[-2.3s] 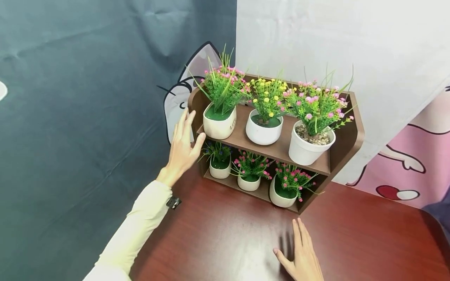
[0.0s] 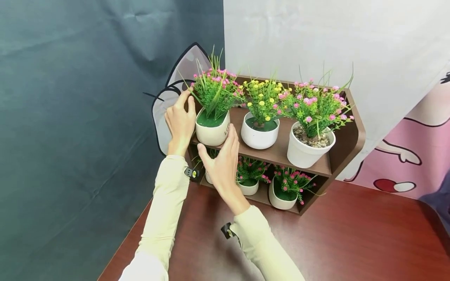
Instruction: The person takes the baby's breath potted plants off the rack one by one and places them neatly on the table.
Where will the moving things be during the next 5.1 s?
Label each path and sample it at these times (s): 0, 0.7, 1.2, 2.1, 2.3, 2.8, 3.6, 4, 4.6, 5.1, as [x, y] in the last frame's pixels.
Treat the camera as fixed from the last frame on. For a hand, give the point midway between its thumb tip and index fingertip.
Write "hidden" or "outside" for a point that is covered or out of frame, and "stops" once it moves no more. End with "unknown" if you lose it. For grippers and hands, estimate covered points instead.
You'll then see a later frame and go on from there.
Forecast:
pink-flowered plant in oval cream pot: [214, 113] [213, 111] [211, 113] [212, 128] [212, 131] [220, 165] [247, 205] [282, 215] [311, 224] [335, 224]
right hand: [214, 134] [212, 120] [211, 123] [214, 143] [215, 145] [223, 181] [248, 223] [280, 237] [309, 250] [328, 249]

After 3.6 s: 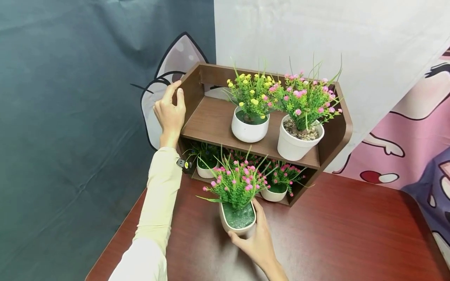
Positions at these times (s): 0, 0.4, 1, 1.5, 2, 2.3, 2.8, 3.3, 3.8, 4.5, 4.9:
pink-flowered plant in oval cream pot: [238, 200] [273, 208] [301, 216] [324, 214] [331, 200] [326, 190] [321, 182] [322, 182] [319, 174] stops
right hand: [240, 216] [272, 228] [299, 239] [317, 238] [324, 219] [318, 207] [313, 197] [318, 199] [323, 213] [310, 191] [303, 160]

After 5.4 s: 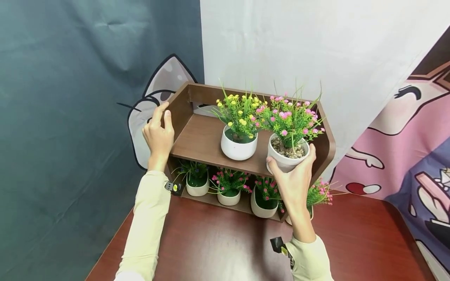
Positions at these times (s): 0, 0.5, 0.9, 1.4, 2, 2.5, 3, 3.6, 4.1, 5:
pink-flowered plant in round white pot with pebbles: [289, 140] [289, 141] [289, 144] [291, 156] [298, 194] [295, 223] [312, 230] [332, 238] [342, 226] [341, 209]
right hand: [291, 150] [291, 151] [290, 156] [293, 168] [293, 204] [288, 227] unknown

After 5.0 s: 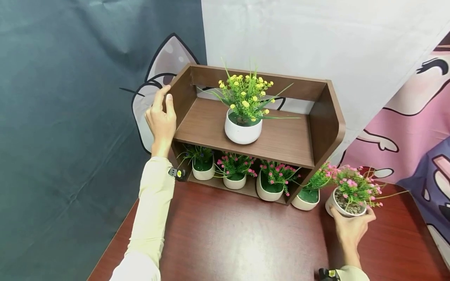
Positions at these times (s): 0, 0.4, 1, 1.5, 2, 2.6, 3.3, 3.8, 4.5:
pink-flowered plant in round white pot with pebbles: [349, 196] [341, 191] [335, 188] stops
right hand: [352, 206] [343, 199] [341, 199] [346, 220] [324, 223] [292, 209] [264, 136] [248, 122] [250, 129]

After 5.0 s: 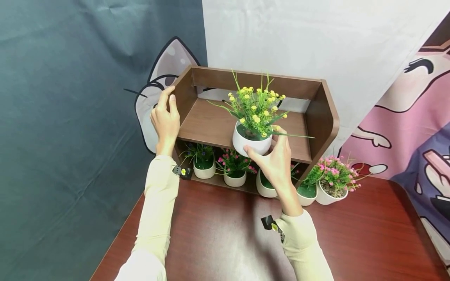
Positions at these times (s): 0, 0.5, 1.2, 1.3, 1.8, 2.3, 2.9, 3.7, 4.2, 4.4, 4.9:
yellow-flowered plant in round white pot: [255, 126] [268, 146] [283, 187] [285, 194] [305, 214] [338, 226] [379, 230] [366, 199] [361, 197] stops
right hand: [258, 138] [273, 159] [287, 203] [290, 208] [311, 230] [341, 241] [379, 241] [365, 208] [362, 208] [362, 208] [365, 222]

